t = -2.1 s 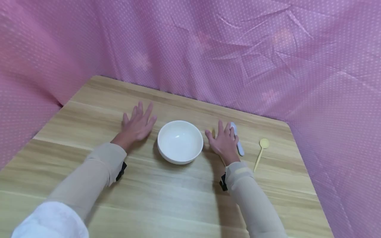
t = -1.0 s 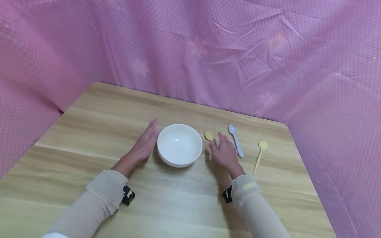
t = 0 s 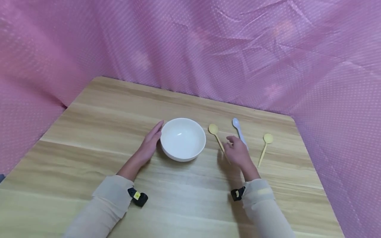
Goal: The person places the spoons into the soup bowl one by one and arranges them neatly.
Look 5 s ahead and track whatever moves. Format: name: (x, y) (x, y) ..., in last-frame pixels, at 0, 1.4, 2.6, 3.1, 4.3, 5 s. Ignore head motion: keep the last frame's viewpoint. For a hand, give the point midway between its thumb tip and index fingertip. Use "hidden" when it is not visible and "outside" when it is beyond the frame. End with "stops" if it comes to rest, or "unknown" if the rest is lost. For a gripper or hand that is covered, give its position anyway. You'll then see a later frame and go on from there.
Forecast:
yellow long-handled spoon: (219, 141) (210, 136) (209, 130) (209, 129) (208, 127) (204, 125)
right hand: (223, 139) (223, 157) (229, 146) (233, 141) (238, 132) (238, 130)

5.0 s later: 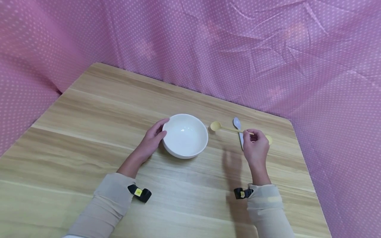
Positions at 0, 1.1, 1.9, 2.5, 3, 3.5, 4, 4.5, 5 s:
yellow long-handled spoon: (229, 130) (230, 126) (226, 129) (221, 131) (219, 133) (215, 135) (211, 136) (206, 136) (201, 136)
right hand: (243, 131) (249, 127) (246, 127) (241, 129) (239, 130) (235, 133) (232, 134) (227, 135) (221, 135)

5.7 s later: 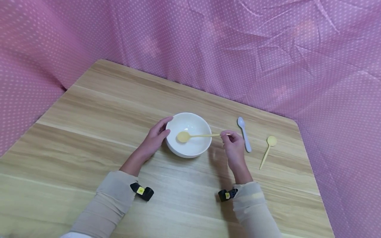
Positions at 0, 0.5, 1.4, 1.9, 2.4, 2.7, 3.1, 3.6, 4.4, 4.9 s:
right hand: (219, 134) (215, 133) (212, 133) (213, 133) (221, 133) (228, 136) (240, 142) (247, 145) stops

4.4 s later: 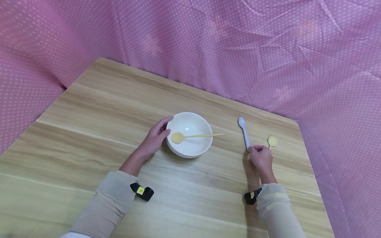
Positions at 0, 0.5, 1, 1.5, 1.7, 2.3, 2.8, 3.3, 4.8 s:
lavender plastic spoon: (245, 134) (245, 133) (245, 133) (243, 134) (243, 133) (244, 133) (246, 132) (249, 131) (254, 131)
right hand: (248, 148) (247, 147) (245, 147) (243, 148) (242, 148) (243, 147) (248, 143) (253, 139) (264, 131)

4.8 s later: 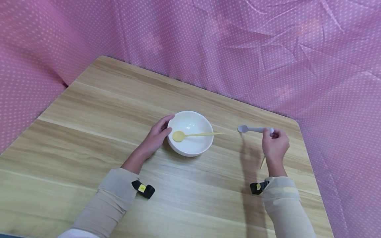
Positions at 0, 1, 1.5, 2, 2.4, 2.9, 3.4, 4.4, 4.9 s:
lavender plastic spoon: (256, 130) (257, 123) (253, 120) (246, 118) (240, 118) (231, 120) (224, 122) (216, 125) (212, 126)
right hand: (266, 130) (268, 120) (265, 117) (259, 114) (254, 114) (243, 116) (236, 117) (229, 120) (225, 121)

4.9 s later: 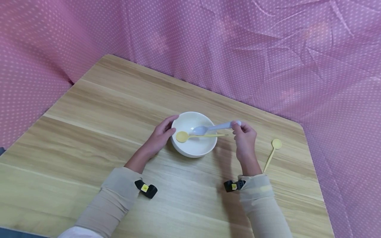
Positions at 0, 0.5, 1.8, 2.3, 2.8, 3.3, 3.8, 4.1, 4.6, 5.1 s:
lavender plastic spoon: (217, 128) (213, 127) (208, 128) (206, 128) (204, 129) (203, 129) stops
right hand: (230, 123) (227, 123) (221, 124) (220, 124) (217, 124) (216, 125) (214, 125) (215, 125) (219, 124) (224, 125)

